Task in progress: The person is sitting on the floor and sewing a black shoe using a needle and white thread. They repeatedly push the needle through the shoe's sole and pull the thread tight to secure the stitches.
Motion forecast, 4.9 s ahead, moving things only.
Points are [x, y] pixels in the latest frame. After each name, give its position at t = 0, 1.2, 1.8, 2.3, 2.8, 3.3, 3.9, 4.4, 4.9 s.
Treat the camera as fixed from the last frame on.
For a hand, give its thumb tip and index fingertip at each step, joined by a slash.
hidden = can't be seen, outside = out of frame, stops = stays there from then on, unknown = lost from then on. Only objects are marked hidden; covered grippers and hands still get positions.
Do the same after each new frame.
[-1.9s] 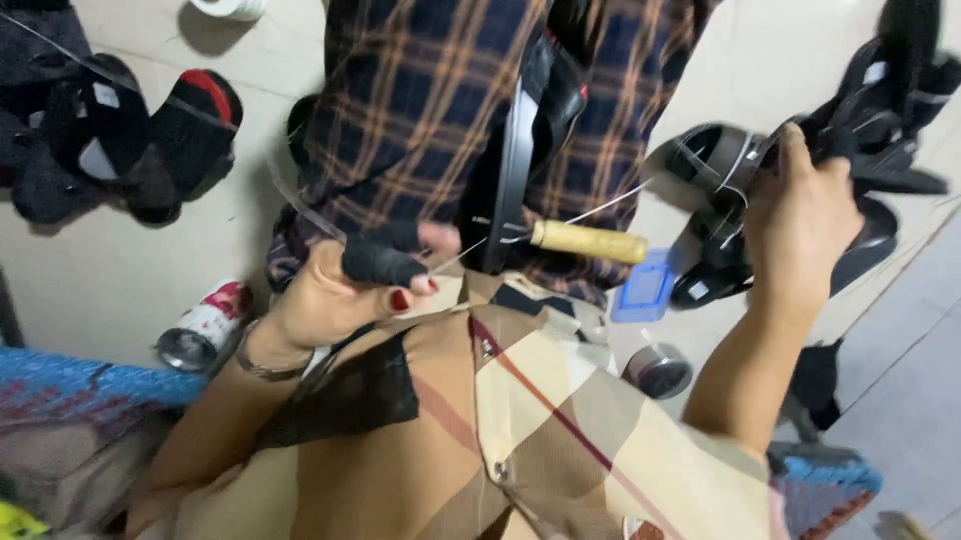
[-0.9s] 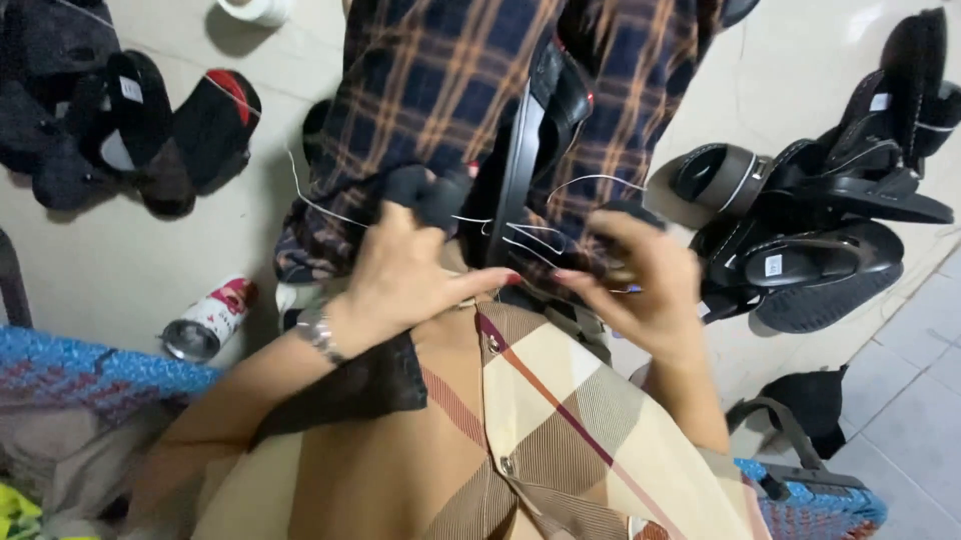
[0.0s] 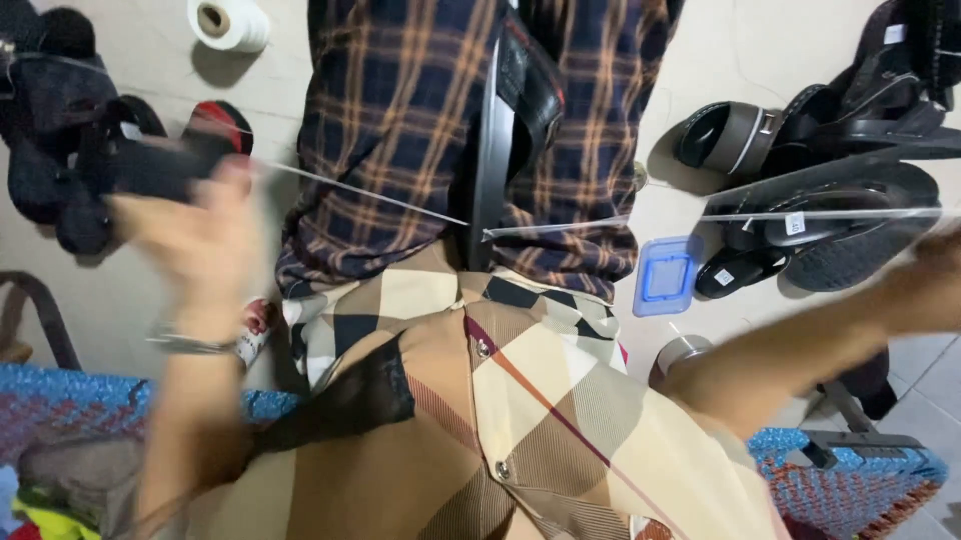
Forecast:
wooden-handled sewing awl: hidden hidden [558, 217] [551, 222] [523, 209] [595, 242] [560, 260] [955, 235] [643, 183]
left hand: [224, 164]/[150, 158] [190, 139]/[145, 173] [487, 279]/[504, 136] [457, 231]/[410, 150] [480, 272]/[438, 248] [502, 276]/[417, 234] [493, 273]/[476, 189] [196, 139]/[74, 131] [472, 250]/[414, 262]
right hand: [781, 262]/[732, 180] [664, 187]/[634, 156] [580, 231]/[517, 208] [593, 239]/[586, 154] [525, 230]/[525, 203] [544, 248]/[579, 218] [559, 244]/[549, 224] [945, 205]/[948, 218] [643, 177]/[627, 188]

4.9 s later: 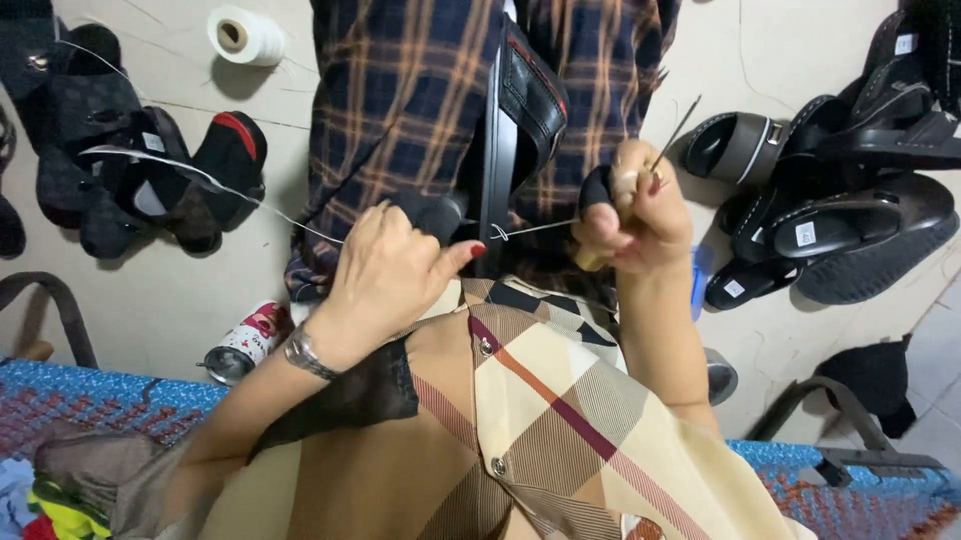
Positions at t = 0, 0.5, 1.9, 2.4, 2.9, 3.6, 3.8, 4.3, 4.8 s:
wooden-handled sewing awl: [637, 186] [669, 212] [557, 221] [602, 254] [594, 252] [938, 226] [597, 240] [635, 152] [564, 217]
white sewing thread: [499, 234] [499, 229] [496, 226] [487, 218] [510, 232] [508, 225] [509, 218] [500, 228] [509, 222]
left hand: [473, 255]/[417, 267] [234, 176]/[177, 200] [470, 239]/[467, 212] [480, 252]/[421, 245] [501, 274]/[462, 243] [300, 170]/[251, 143] [466, 272]/[428, 272] [452, 316]/[414, 332] [480, 266]/[446, 129]
right hand: [638, 181]/[624, 193] [662, 205]/[633, 160] [621, 210]/[612, 200] [600, 274]/[601, 238] [568, 275]/[557, 257] [882, 201]/[887, 207] [565, 255]/[562, 203] [591, 132]/[597, 136] [567, 237]/[532, 199]

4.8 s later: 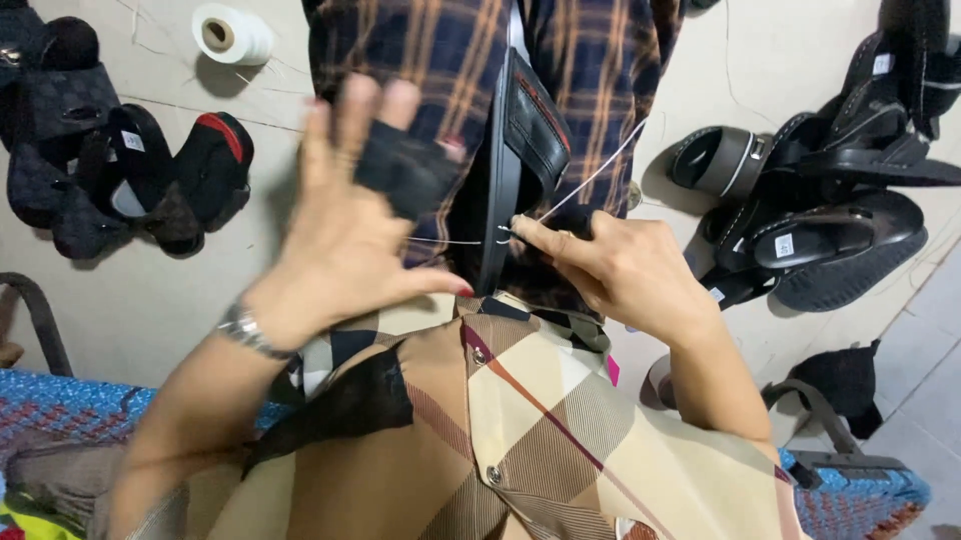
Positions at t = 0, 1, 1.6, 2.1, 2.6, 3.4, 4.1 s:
black sandal with red-striped strap: [517, 158] [517, 158] [517, 158] [509, 155] [510, 158] [510, 158] [479, 133]
wooden-handled sewing awl: [553, 239] [519, 225] [624, 273] [547, 265] outside [637, 187] [587, 180]
white sewing thread: [499, 241] [477, 226] [491, 228] [498, 226] [500, 234] [498, 229] [484, 219]
left hand: [469, 286]/[437, 148] [462, 248]/[463, 223] [466, 264]/[398, 204] [484, 286]/[444, 214] [175, 145]/[154, 171] [457, 307]/[405, 316] [485, 237]/[480, 187]
right hand: [556, 258]/[522, 220] [525, 247]/[527, 232] [568, 293]/[603, 244] [556, 247]/[534, 232] outside [623, 157]/[621, 168] [538, 173]/[565, 108]

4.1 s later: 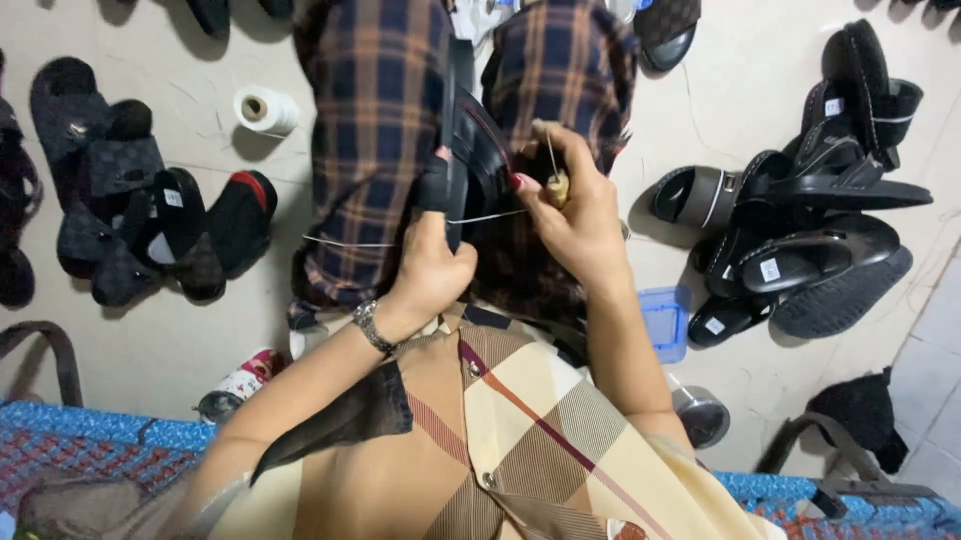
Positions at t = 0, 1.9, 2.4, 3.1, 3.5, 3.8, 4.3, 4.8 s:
black sandal with red-striped strap: [468, 158] [490, 170] [499, 158] stops
wooden-handled sewing awl: [557, 183] [530, 246] [515, 244] [497, 238] [560, 274] [563, 263] [528, 280] [871, 271]
white sewing thread: [471, 220] [464, 267] [469, 245] [454, 238] [472, 241] [476, 238] [483, 243] [479, 250]
left hand: [475, 239]/[469, 196] [183, 191]/[110, 198] [462, 302]/[473, 185] [446, 255]/[448, 239] [479, 283]/[443, 228] [451, 285]/[408, 233] [465, 268]/[437, 252] [312, 207]/[280, 178]
right hand: [516, 180]/[533, 125] [533, 261]/[495, 235] [519, 270]/[491, 232] [503, 253]/[503, 240] [582, 286]/[542, 258] [523, 264]/[538, 243] [528, 264]/[523, 265] [822, 247]/[797, 204]

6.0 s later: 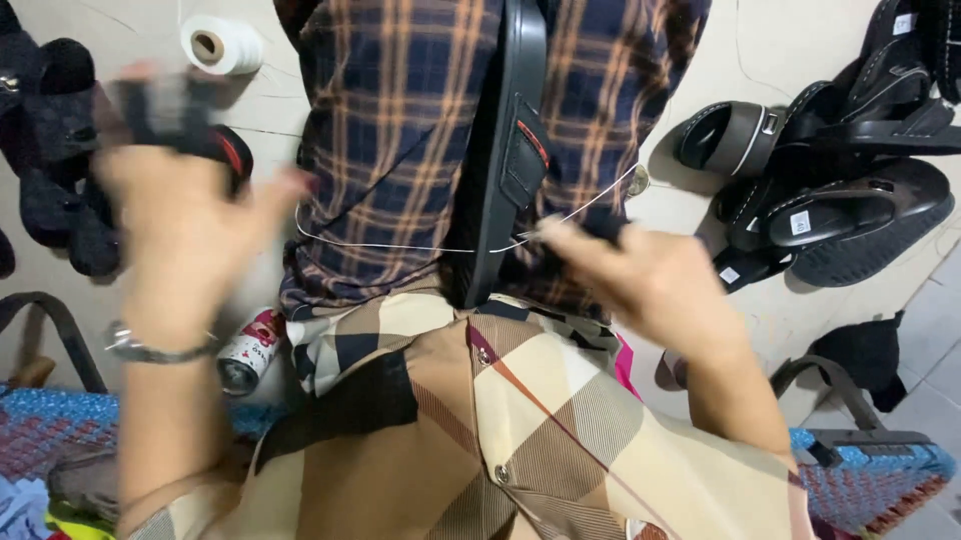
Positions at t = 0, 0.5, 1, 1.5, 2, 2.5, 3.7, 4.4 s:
wooden-handled sewing awl: [578, 252] [559, 251] [526, 236] [513, 236] [592, 269] [549, 276] [626, 171] [568, 234]
white sewing thread: [488, 251] [488, 251] [474, 255] [476, 236] [487, 241] [505, 241] stops
left hand: [303, 182]/[213, 202] [483, 305]/[501, 160] [444, 278]/[429, 222] [486, 287]/[457, 265] [469, 294]/[431, 208] [476, 273]/[462, 211] [461, 311]/[403, 329] [470, 294]/[491, 134]
right hand: [576, 266]/[553, 227] [568, 276]/[516, 233] [528, 252]/[536, 247] [538, 261]/[510, 235] [526, 267]/[557, 247] [562, 257]/[537, 238] [585, 152]/[593, 165] [560, 251]/[528, 218]

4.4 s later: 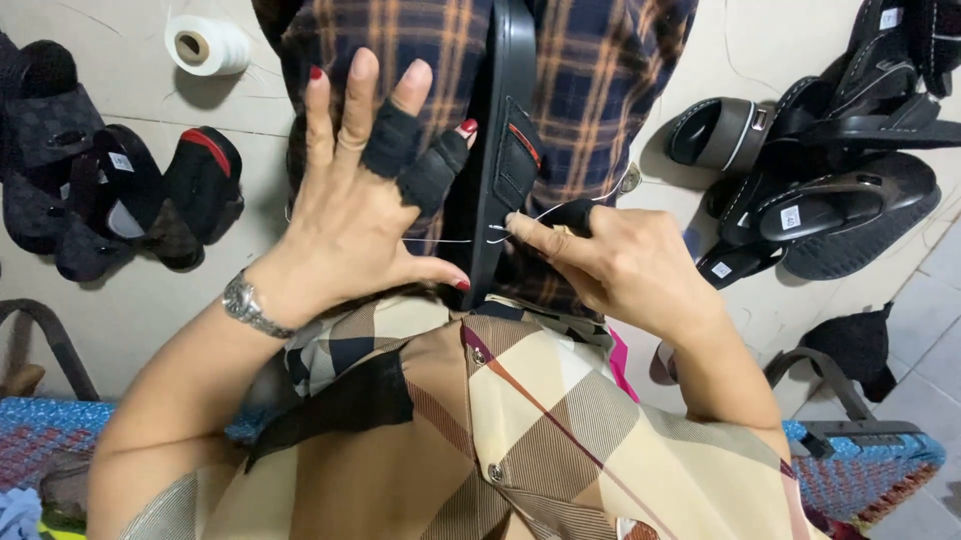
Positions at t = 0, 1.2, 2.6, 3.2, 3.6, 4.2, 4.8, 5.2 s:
wooden-handled sewing awl: [556, 233] [515, 236] [929, 242] [625, 195] [730, 135] [559, 221] [567, 221] [537, 218]
white sewing thread: [490, 240] [478, 233] [484, 229] [486, 233] [484, 221] [487, 227] [480, 223] [466, 214]
left hand: [459, 294]/[476, 134] [474, 278]/[449, 246] [216, 164]/[154, 150] [460, 263]/[390, 274] [271, 215]/[255, 257] [473, 289]/[492, 121] [399, 259]/[397, 248] [464, 251]/[456, 231]
right hand: [548, 250]/[515, 217] [550, 260]/[517, 236] [897, 192]/[883, 184] [595, 189]/[583, 196] [695, 175]/[679, 123] [555, 234]/[516, 206] [668, 282]/[660, 263] [568, 213]/[570, 203]

